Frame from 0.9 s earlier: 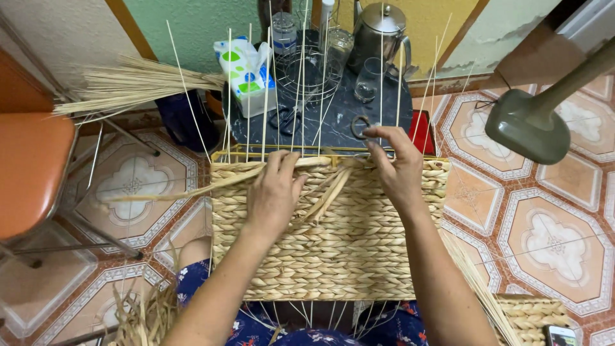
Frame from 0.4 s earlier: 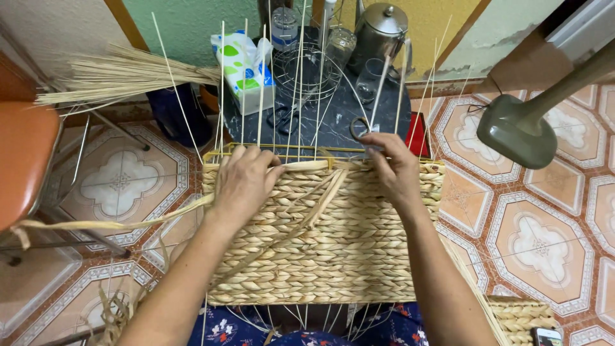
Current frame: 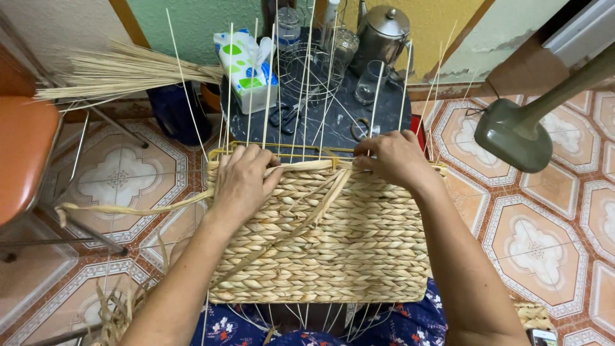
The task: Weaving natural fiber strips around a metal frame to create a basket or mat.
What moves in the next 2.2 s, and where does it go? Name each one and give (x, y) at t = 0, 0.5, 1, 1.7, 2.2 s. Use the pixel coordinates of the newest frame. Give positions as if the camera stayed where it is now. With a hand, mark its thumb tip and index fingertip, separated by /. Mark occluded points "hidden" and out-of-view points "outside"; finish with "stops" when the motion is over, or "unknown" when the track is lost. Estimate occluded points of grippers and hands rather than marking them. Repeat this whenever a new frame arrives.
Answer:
long pale fiber strip: (197, 198) (212, 182) (215, 184) (215, 184) (216, 192)
long tan fiber strip: (288, 236) (288, 236) (269, 182) (240, 102) (243, 117)
left hand: (282, 173)/(271, 168) (299, 164)/(291, 151) (340, 193)/(328, 169) (336, 179)/(327, 166) (323, 152)/(325, 157)
right hand: (355, 163)/(361, 149) (363, 155)/(360, 142) (427, 111)/(426, 105) (327, 164)/(330, 160) (336, 153)/(336, 152)

